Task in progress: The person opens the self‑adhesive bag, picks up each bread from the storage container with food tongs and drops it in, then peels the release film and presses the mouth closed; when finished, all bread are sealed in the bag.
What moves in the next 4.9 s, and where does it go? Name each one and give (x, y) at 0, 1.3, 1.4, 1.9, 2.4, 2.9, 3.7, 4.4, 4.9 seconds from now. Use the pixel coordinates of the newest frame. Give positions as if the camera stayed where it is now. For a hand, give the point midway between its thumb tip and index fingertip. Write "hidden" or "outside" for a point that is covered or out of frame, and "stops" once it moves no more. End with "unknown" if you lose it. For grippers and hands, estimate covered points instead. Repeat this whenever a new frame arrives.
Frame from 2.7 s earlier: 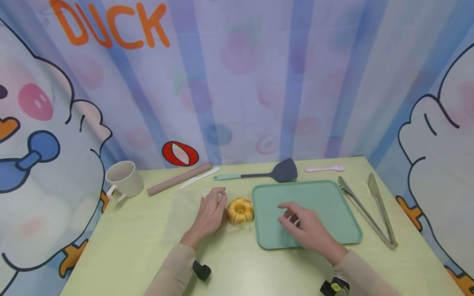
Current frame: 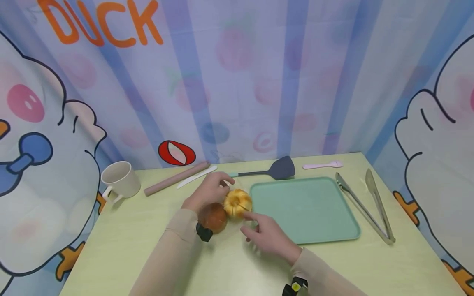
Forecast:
clear plastic bag with two breads: (221, 214) (235, 216) (235, 216) (233, 205) (234, 196) (236, 192) (240, 194) (231, 202) (236, 188)
left hand: (231, 182) (221, 178) (220, 177) (212, 172) (209, 169) (210, 167) (213, 168) (207, 169) (206, 173)
right hand: (241, 214) (259, 190) (258, 190) (254, 183) (254, 170) (258, 168) (259, 165) (257, 165) (250, 168)

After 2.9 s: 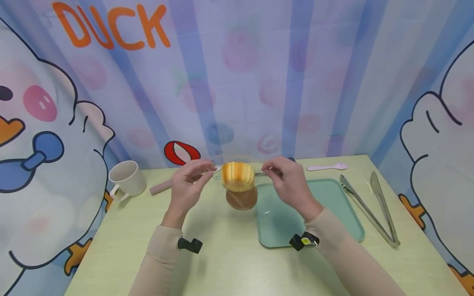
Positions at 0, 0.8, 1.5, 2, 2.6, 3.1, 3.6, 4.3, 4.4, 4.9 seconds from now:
clear plastic bag with two breads: (240, 192) (243, 193) (235, 201) (240, 187) (231, 205) (232, 208) (235, 208) (236, 212) stops
left hand: (214, 167) (217, 168) (212, 169) (210, 173) (208, 174) (208, 177) (212, 176) (248, 178) stops
right hand: (261, 168) (263, 165) (260, 165) (254, 168) (253, 171) (252, 173) (249, 176) stops

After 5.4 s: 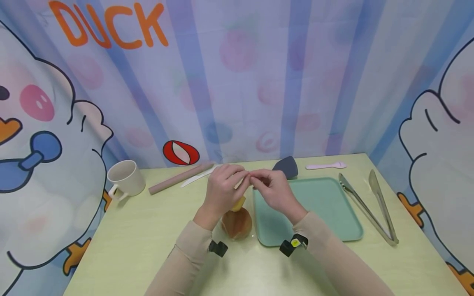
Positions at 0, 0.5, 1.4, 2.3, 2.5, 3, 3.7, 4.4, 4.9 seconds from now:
clear plastic bag with two breads: (237, 211) (238, 211) (240, 210) (241, 209) (242, 208) (243, 206) (245, 206) (248, 203) (248, 204)
thin clear release film strip: hidden hidden hidden hidden hidden (226, 174) (219, 179) (205, 177) (190, 179)
left hand: (248, 172) (244, 171) (251, 172) (233, 166) (227, 167) (218, 170) (214, 182) (193, 180) (170, 180)
right hand: (246, 174) (246, 175) (248, 174) (254, 172) (256, 172) (257, 171) (260, 170) (263, 168) (263, 166)

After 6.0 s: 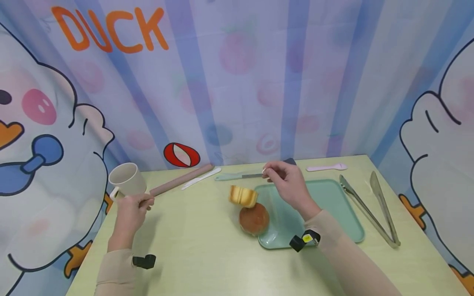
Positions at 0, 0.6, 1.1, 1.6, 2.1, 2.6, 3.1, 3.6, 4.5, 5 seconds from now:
clear plastic bag with two breads: (250, 205) (249, 206) (249, 205) (240, 200) (233, 208) (227, 212) (229, 209) (236, 206) (236, 210) (238, 206)
thin clear release film strip: (154, 204) (160, 207) (166, 210) stops
left hand: (160, 196) (188, 183) (219, 174) (213, 175) (210, 171) (208, 169) (206, 170) (211, 172) (205, 179) (210, 177)
right hand: (262, 169) (259, 170) (261, 169) (267, 166) (271, 168) (260, 173) (255, 178) (262, 171) (266, 179) (264, 180)

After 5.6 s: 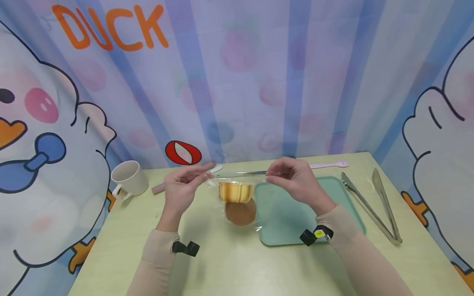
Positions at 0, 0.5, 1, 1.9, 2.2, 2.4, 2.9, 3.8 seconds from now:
clear plastic bag with two breads: (238, 201) (233, 199) (231, 213) (230, 214) (230, 218) (230, 214) (233, 218) (232, 213)
left hand: (210, 170) (209, 166) (221, 170) (208, 169) (209, 171) (211, 176) (213, 179) (213, 182)
right hand: (265, 174) (259, 170) (238, 174) (249, 183) (251, 184) (253, 182) (253, 184) (255, 180)

